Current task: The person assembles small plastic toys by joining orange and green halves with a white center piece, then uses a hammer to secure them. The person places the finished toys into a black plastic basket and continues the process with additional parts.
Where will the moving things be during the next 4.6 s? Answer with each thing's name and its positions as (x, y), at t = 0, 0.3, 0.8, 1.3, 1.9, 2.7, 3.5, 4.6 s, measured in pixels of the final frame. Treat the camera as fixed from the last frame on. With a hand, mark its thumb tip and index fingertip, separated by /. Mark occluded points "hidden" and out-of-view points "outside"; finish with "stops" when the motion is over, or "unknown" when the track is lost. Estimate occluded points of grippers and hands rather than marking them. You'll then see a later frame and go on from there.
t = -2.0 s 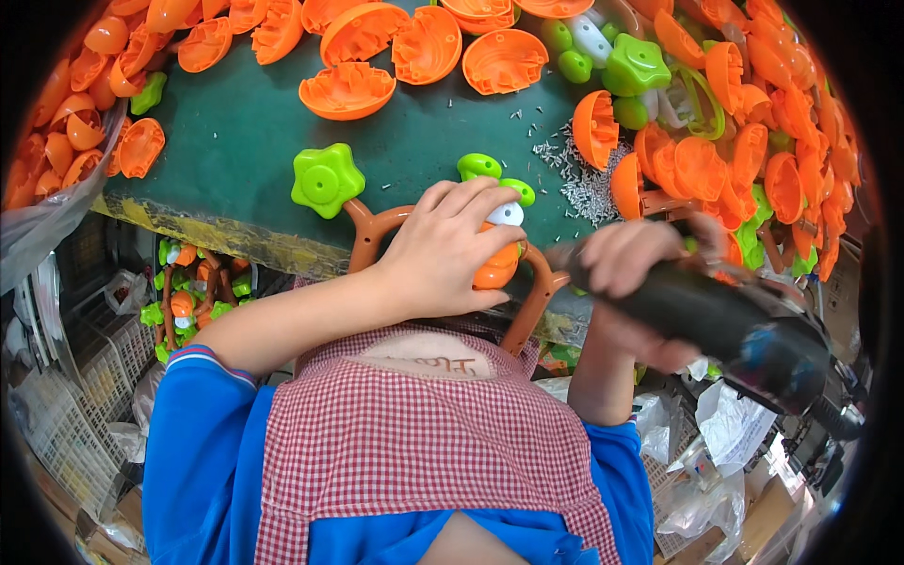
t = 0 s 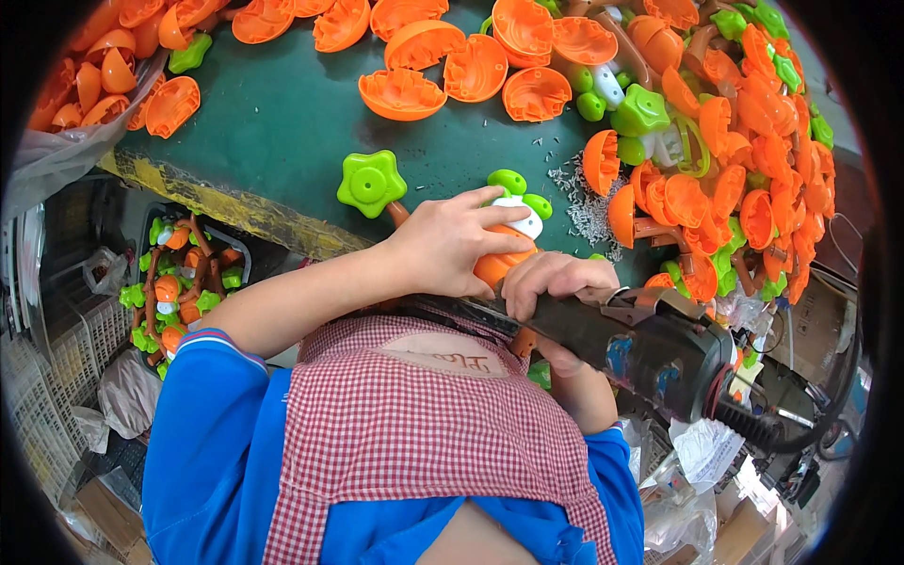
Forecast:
black electric screwdriver: (629, 346) (650, 294) (682, 224) (696, 298) (687, 305) (681, 311) (638, 255) (674, 280)
assembled orange toy with brown antlers: (500, 257) (500, 253) (501, 254) (501, 254) (501, 254) (501, 254) (511, 250) (124, 327)
left hand: (489, 289)/(524, 245) (488, 284)/(525, 237) (509, 219)/(513, 203) (511, 235)/(516, 221) (502, 243)/(508, 229) (484, 246)/(491, 231) (503, 280)/(480, 219) (127, 359)/(136, 345)
right hand: (545, 384)/(549, 286) (624, 360)/(575, 219) (694, 251)/(684, 149) (710, 374)/(732, 210) (697, 383)/(718, 214) (694, 396)/(717, 209) (603, 289)/(587, 158) (760, 329)/(755, 252)

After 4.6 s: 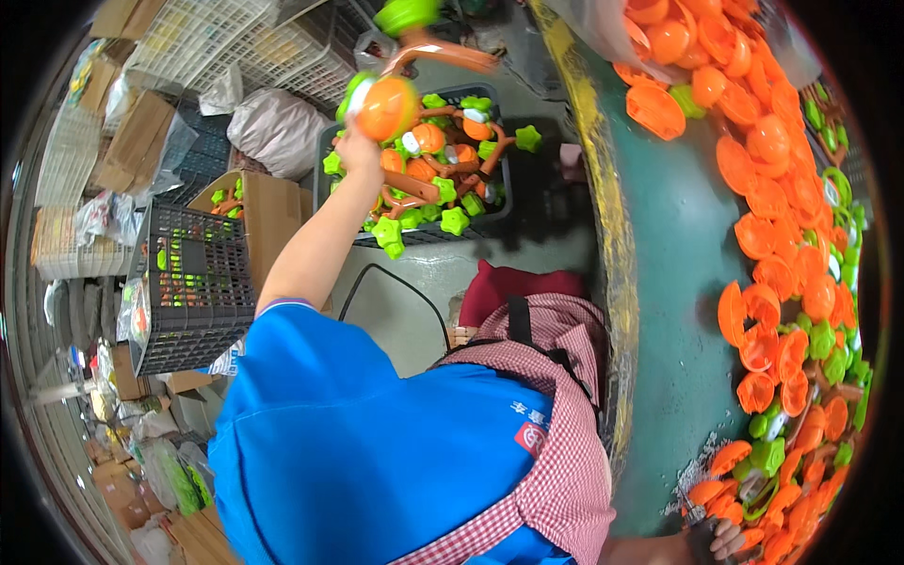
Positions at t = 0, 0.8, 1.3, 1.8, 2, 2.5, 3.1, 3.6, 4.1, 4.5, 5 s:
black electric screwdriver: (705, 542) outside stops
assembled orange toy with brown antlers: (384, 107) (472, 133) hidden hidden hidden hidden hidden hidden hidden hidden hidden
green ring with white eye piece: hidden hidden (818, 182) (798, 363) (677, 401) (677, 384) (668, 387) (675, 402) (651, 420) (635, 427) (667, 407)
brown antler with green flower: hidden hidden (783, 411) (787, 415) (789, 410) (685, 482) (650, 473) (661, 459) (666, 478) (669, 481) (679, 476)
brown antler with green flower: hidden hidden hidden (799, 101) (799, 101) (799, 101) (799, 101) (799, 101) (799, 101) (783, 95) (763, 333)
left hand: (354, 121)/(370, 126) (668, 171)/(679, 162) (817, 166)/(812, 135) (773, 337)/(778, 338) (647, 383)/(652, 387) (646, 378)/(640, 373) (618, 412)/(631, 404) (627, 424)/(633, 407) (810, 164)/(812, 141) (802, 132)/(802, 125) (746, 274)/(731, 303)
right hand: outside/(751, 559) outside outside (778, 438)/(779, 451) (788, 429)/(790, 434) (687, 492)/(723, 472) (645, 478)/(671, 458) (625, 461)/(659, 436) (620, 448)/(630, 432) (611, 453)/(621, 434) (629, 431)/(636, 434)

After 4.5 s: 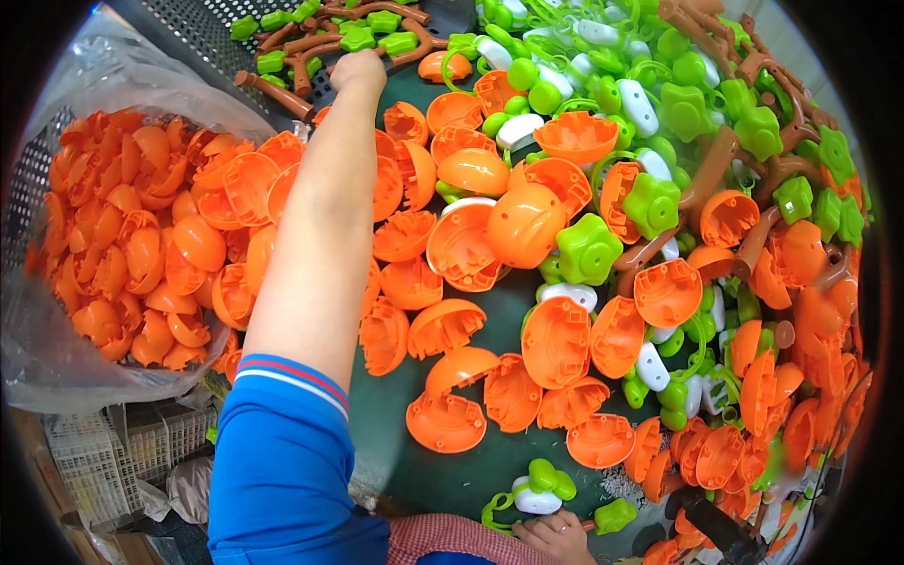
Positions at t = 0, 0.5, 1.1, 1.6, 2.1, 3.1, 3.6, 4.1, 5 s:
green ring with white eye piece: (531, 501) (526, 479) (532, 490) (526, 487) (522, 494) (529, 490) (529, 496) (529, 500) (529, 491)
brown antler with green flower: (588, 525) (576, 536) (567, 555) (564, 553) (567, 564) stops
brown antler with green flower: (297, 103) (436, 472) (429, 476) (446, 486) (440, 513) stops
orange half shell: (383, 336) (383, 336) (383, 336) (383, 336) (373, 330) (566, 543) (511, 523) (518, 524) (517, 513)
left hand: (368, 70)/(365, 61) (354, 473)/(399, 466) (425, 516)/(423, 493) (438, 516)/(426, 481) (385, 362)/(378, 344) (536, 495)/(521, 471) (540, 502)/(531, 473) (538, 507)/(532, 480) (536, 493)/(531, 466)
right hand: (530, 537)/(516, 526) (516, 523)/(522, 521) (516, 531)/(511, 527) (511, 531)/(505, 523) (507, 535)/(506, 530) (580, 533)/(579, 513) (534, 536)/(522, 504) (541, 525)/(523, 503) (596, 446)/(588, 427)

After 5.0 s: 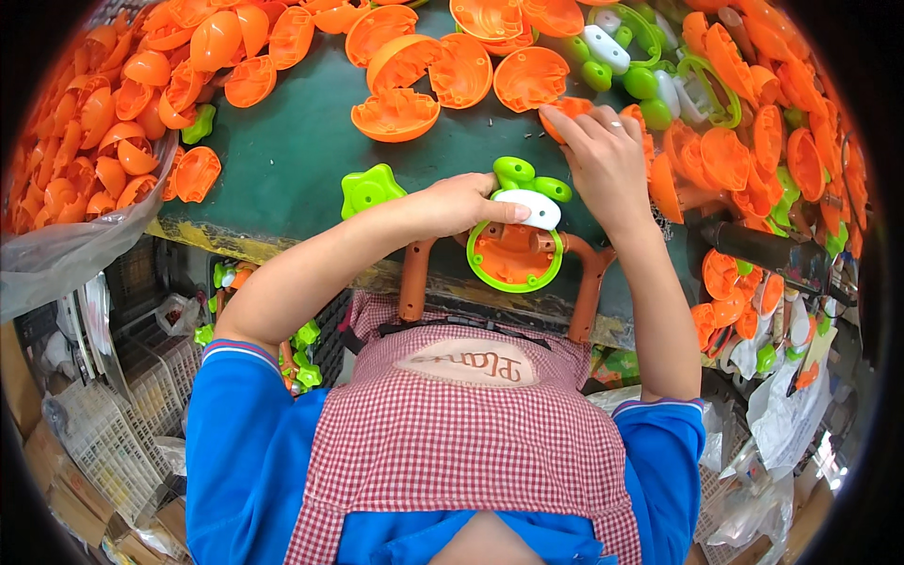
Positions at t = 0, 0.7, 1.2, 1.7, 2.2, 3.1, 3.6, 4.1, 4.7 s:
brown antler with green flower: (417, 247) (417, 247) (417, 247) (423, 260) (420, 258) (414, 258) stops
orange half shell with smile: (568, 119) (550, 247) (519, 257) (522, 258) (516, 255) (510, 261) (514, 265) stops
orange half shell: (638, 136) (638, 136) (638, 136) (618, 127) stops
left hand: (529, 213)/(517, 204) (533, 207)/(515, 207) (532, 225)/(505, 206) (523, 274)/(511, 194) (516, 268)/(508, 192) (510, 273)/(507, 195) (510, 288)/(497, 200) stops
right hand: (580, 145)/(559, 103) (550, 286)/(560, 225) (517, 293)/(541, 234) (617, 188)/(622, 173) (591, 255)/(595, 229) (560, 275)/(579, 232) (583, 233)/(597, 204) (623, 180)/(627, 176) (601, 214)/(602, 202)

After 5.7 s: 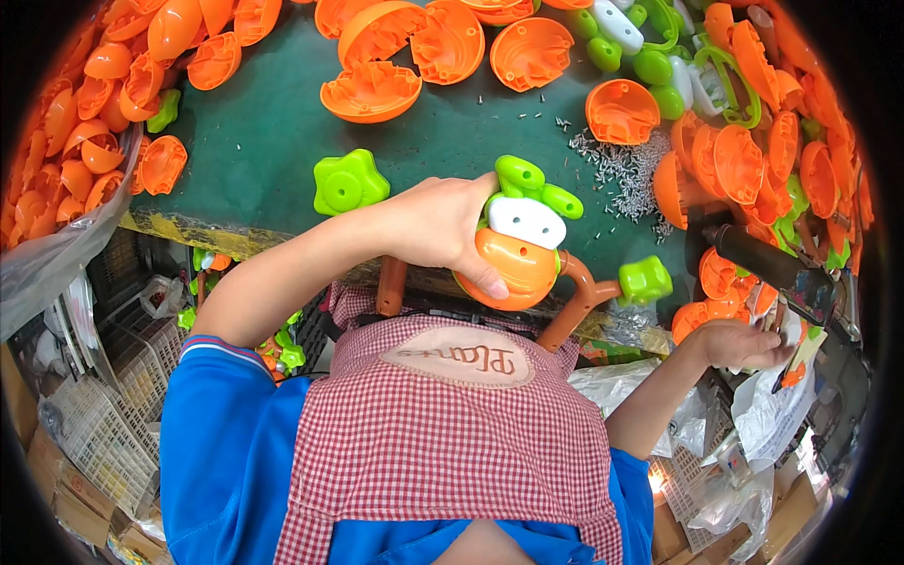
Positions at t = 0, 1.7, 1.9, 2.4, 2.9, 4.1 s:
black electric screwdriver: (771, 268) (683, 324) (744, 291) (761, 225) (757, 289) (722, 329)
green ring with white eye piece: (524, 227) (527, 219) (520, 221) (529, 217) hidden (537, 208)
brown antler with green flower: (588, 291) (568, 306) (579, 280) (581, 279) (581, 279) (573, 289)
brown antler with green flower: (394, 263) (395, 269) (392, 262) (389, 270) (389, 270) (398, 229)
orange half shell with smile: (510, 270) (510, 267) (511, 263) (508, 262) (508, 262) (528, 255)
left hand: (500, 299)/(502, 199) (509, 292)/(497, 210) (517, 285)/(501, 215) (559, 161)/(562, 146) (561, 218)/(566, 194) (535, 280)/(548, 237)
right hand: (776, 322)/(791, 327) (606, 373)/(616, 160) (721, 332)/(738, 140) (765, 253)/(769, 131) (753, 353)/(797, 193) (675, 384)/(709, 196)

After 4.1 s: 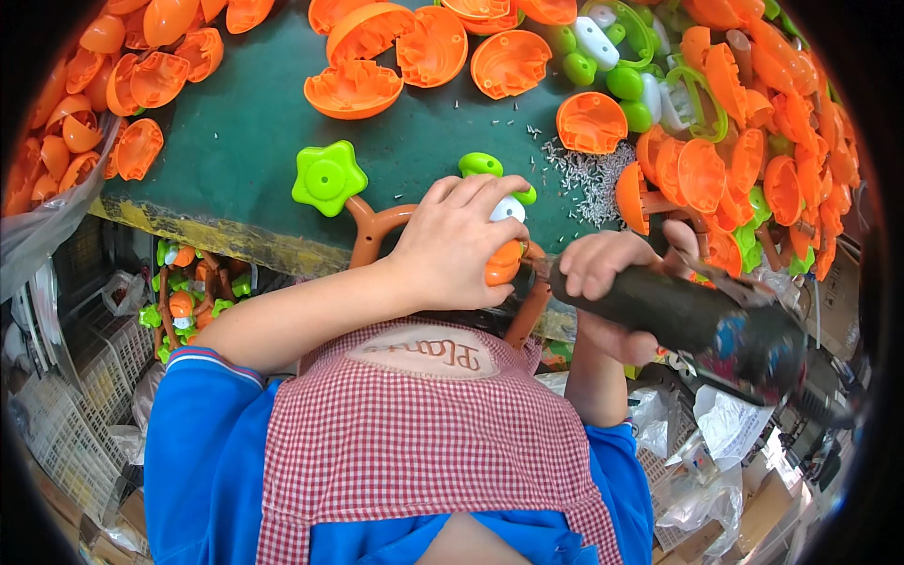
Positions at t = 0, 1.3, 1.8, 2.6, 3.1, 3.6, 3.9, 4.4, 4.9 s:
black electric screwdriver: (685, 319) (719, 339) (665, 395) (605, 397) (674, 186) (720, 295) (694, 325) (594, 269) (575, 217)
green ring with white eye piece: (506, 212) (485, 180) (502, 209) (502, 209) (516, 214) (504, 213) (498, 212) (493, 196) (484, 192)
brown antler with green flower: (538, 290) (550, 281) (548, 279) (570, 267) (549, 282) (549, 282) (546, 282) (528, 318) (531, 317)
brown antler with green flower: (370, 226) (375, 225) (374, 219) (377, 223) (377, 217) (377, 217) (375, 235) (371, 264) (368, 291)
left hand: (501, 281)/(516, 239) (532, 262)/(540, 252) (467, 285)/(515, 243) (483, 283)/(517, 247) (516, 227)/(522, 194) (526, 223)/(528, 211) (482, 271)/(483, 181) (486, 289)/(465, 209) (478, 275)/(481, 202)
right hand: (643, 370)/(673, 201) (720, 395)/(762, 262) (643, 469)/(721, 298) (515, 416)/(515, 302) (651, 188)/(633, 130) (722, 365)/(759, 199) (675, 402)/(723, 194) (506, 315)/(522, 167) (529, 299)/(482, 120)

